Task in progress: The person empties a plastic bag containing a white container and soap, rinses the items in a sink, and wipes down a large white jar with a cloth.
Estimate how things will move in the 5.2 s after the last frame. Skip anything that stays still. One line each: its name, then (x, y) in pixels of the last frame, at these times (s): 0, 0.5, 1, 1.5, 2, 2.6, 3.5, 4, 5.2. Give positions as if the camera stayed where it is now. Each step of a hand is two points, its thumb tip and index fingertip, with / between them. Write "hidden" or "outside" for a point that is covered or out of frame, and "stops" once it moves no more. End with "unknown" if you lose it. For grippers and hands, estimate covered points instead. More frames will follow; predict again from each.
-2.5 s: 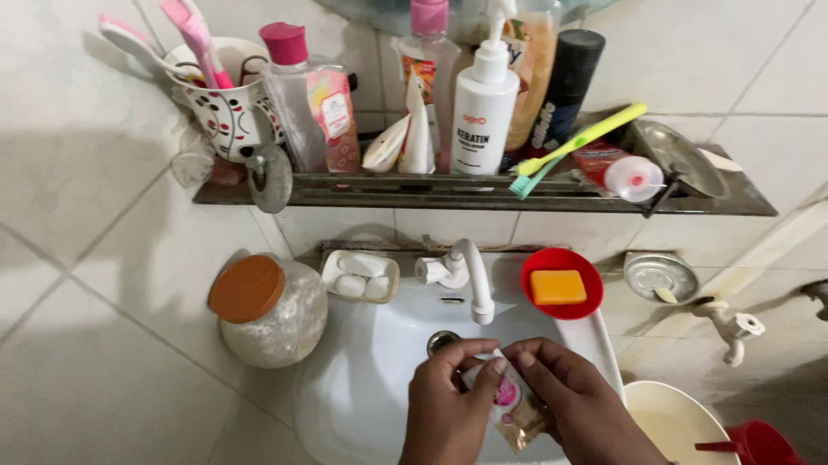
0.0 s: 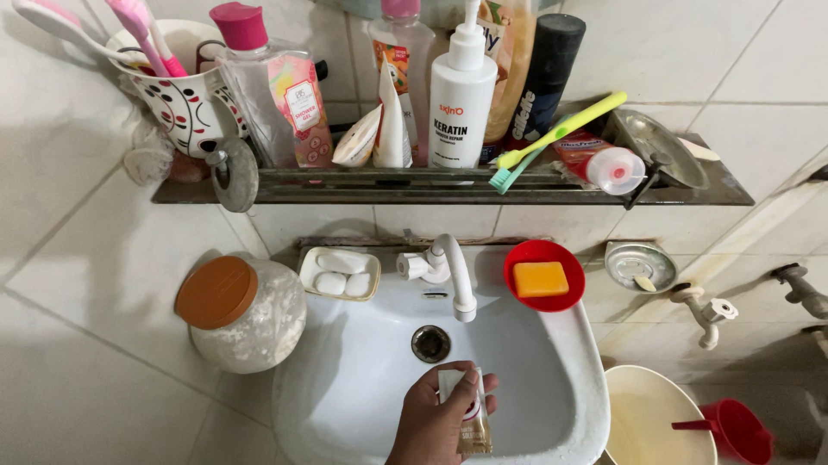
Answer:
small white, pink and gold sachet: (466, 411) (507, 406) hidden hidden hidden hidden (488, 374) (487, 363) (473, 407)
clear plastic bag: hidden (611, 412) (474, 347) (464, 340) (489, 317) (474, 371) (456, 361) (486, 355) (504, 392)
left hand: (472, 373)/(476, 373) (547, 402)/(546, 377) (415, 335)/(426, 335) (374, 334)/(386, 337) (464, 348)/(471, 331) (462, 347)/(445, 332) (432, 362)/(441, 364) (438, 356)/(449, 346) (435, 338)/(435, 328)
right hand: (674, 410)/(655, 422) (705, 347)/(664, 352) (549, 330)/(553, 324) (525, 316)/(522, 307) (493, 319)/(500, 312) (490, 351)/(491, 312) (509, 383)/(502, 369) (517, 374)/(513, 355) (557, 366)/(559, 347)

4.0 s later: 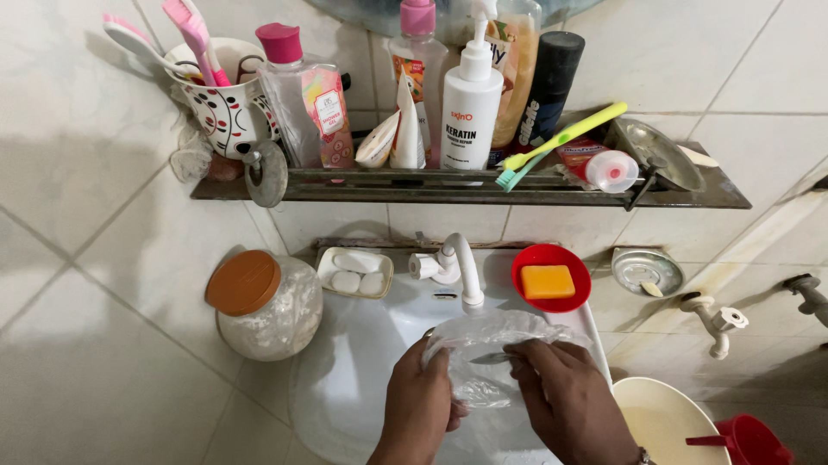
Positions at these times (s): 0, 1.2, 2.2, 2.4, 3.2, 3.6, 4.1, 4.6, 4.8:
small white, pink and gold sachet: (492, 358) (478, 399) hidden hidden hidden hidden hidden hidden hidden
clear plastic bag: (492, 351) (508, 386) (612, 390) (615, 389) (579, 341) (604, 312) (705, 310) (712, 312) (711, 303)
flat cream soap sliver: (697, 156) (697, 156) (697, 156) (697, 156) (697, 156) (697, 156) (728, 140) (753, 147) (733, 135)
left hand: (445, 350)/(457, 344) (443, 330)/(443, 323) (588, 354)/(588, 325) (633, 412)/(577, 302) (539, 358)/(540, 336) (574, 341)/(562, 305) (672, 339)/(633, 275) (688, 341)/(646, 286) (692, 332)/(639, 259)
right hand: (520, 369)/(516, 351) (559, 363)/(562, 346) (597, 417)/(626, 331) (640, 397)/(644, 359) (732, 160)/(729, 149) (691, 158)/(680, 146) (692, 160)/(669, 134) (696, 162)/(685, 150) (704, 154)/(688, 139)

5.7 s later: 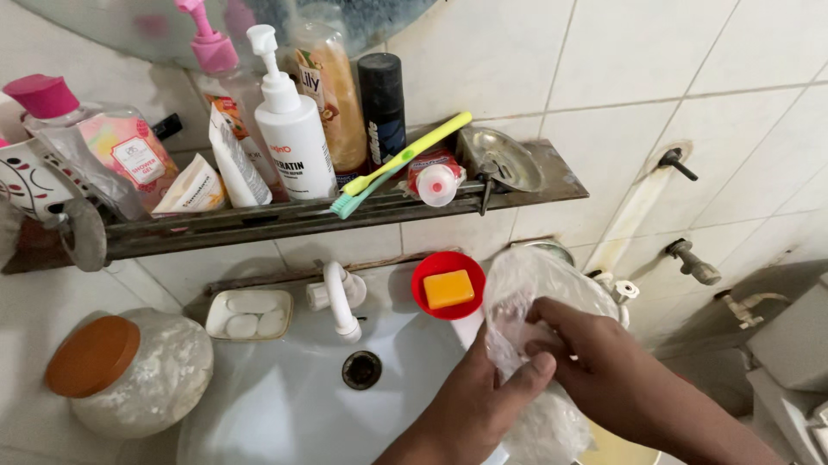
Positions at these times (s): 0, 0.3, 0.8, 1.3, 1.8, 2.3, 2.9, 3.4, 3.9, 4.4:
clear plastic bag: (543, 338) (533, 343) (511, 340) (481, 368) (410, 381) (390, 406) (424, 397) (449, 378) (456, 377) (452, 395)
left hand: (541, 356)/(529, 307) (500, 330)/(522, 321) (467, 319)/(498, 305) (411, 330)/(441, 320) (346, 333)/(376, 343) (309, 345)/(337, 352) (330, 343)/(356, 356) (362, 332)/(386, 339) (368, 330)/(390, 339) (367, 344)/(388, 350)
right hand: (533, 353)/(524, 331) (526, 371)/(504, 336) (510, 381)/(492, 340) (491, 421)/(471, 390) (445, 437)/(436, 406) (472, 423)/(458, 403) (536, 289)/(536, 268) (548, 289)/(539, 280) (554, 288)/(539, 281) (654, 288)/(649, 286)

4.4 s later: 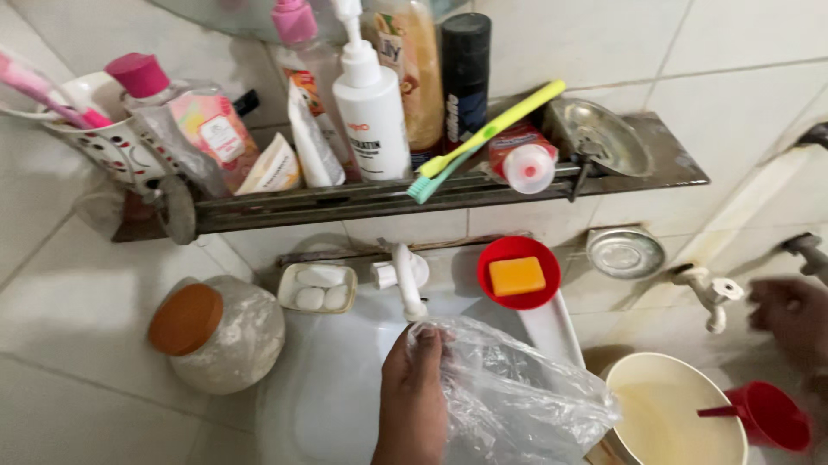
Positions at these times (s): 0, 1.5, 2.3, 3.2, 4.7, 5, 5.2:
clear plastic bag: (517, 394) outside outside outside outside outside outside
small pale yellow soap sliver: hidden hidden hidden hidden (667, 445) (724, 451) (701, 444)
left hand: (429, 330)/(450, 338) outside outside (498, 408)/(491, 386) (693, 450)/(684, 445) (774, 456)/(757, 444) (763, 459)/(739, 447)
right hand: (759, 293)/(752, 289) outside outside outside outside (735, 464)/(700, 454) (747, 426)/(728, 435)

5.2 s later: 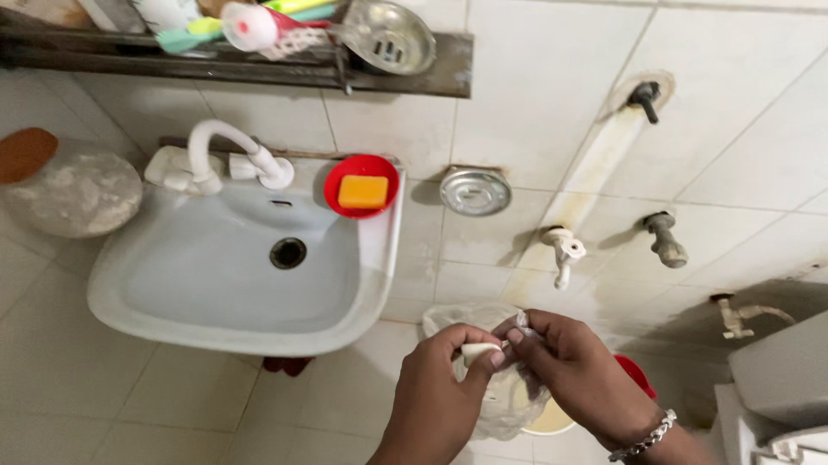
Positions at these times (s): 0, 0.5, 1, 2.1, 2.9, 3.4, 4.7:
clear plastic bag: (498, 377) (430, 363) (335, 395) (422, 352) (151, 330) (104, 314) (35, 289)
cream soap dish with white soaps: (179, 171) (179, 171) (179, 171) (179, 171) (179, 171) (179, 171) (211, 207)
left hand: (500, 356)/(492, 348) (429, 411)/(429, 407) (360, 464)/(369, 462) (353, 343)/(329, 293) (51, 298)/(82, 301) outside/(23, 289) outside/(17, 258)
right hand: (511, 335)/(501, 345) (422, 310)/(425, 324) (353, 335)/(367, 348) (441, 305)/(445, 312) (230, 285)/(244, 273) (199, 235)/(212, 254) (253, 231)/(250, 242)

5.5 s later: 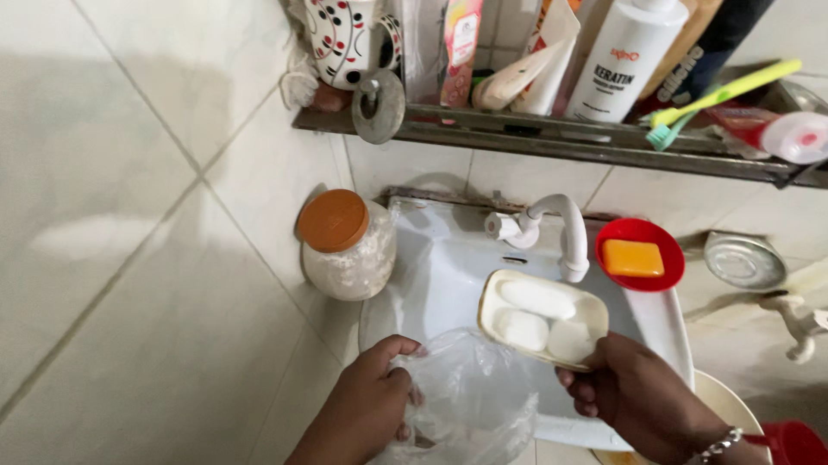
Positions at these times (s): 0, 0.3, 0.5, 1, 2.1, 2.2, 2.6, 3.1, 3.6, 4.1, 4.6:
clear plastic bag: (463, 403) (462, 412) (488, 429) outside outside outside outside outside outside outside (630, 452)
cream soap dish with white soaps: (543, 319) (547, 337) (555, 374) (666, 401) (710, 402) (708, 404) (708, 389) (738, 405) (804, 462) (775, 432) (780, 408)
left hand: (405, 374)/(420, 359) (432, 353)/(445, 364) (464, 345)/(471, 356) (587, 357)/(589, 365) (641, 358)/(630, 371) (645, 360)/(630, 368) (661, 352)/(647, 361) (676, 355)/(664, 370) (717, 385)/(697, 384) (670, 330)/(667, 334) (689, 305)/(679, 303)
right hand: (587, 348)/(570, 360) (599, 370)/(584, 378) (611, 389)/(598, 403) (706, 394)/(681, 379) (758, 390)/(724, 380) (751, 388)/(724, 377) (776, 399)/(744, 372) (786, 408)/(753, 376) outside/(716, 406) (804, 389)/(709, 399) (819, 364)/(702, 364)

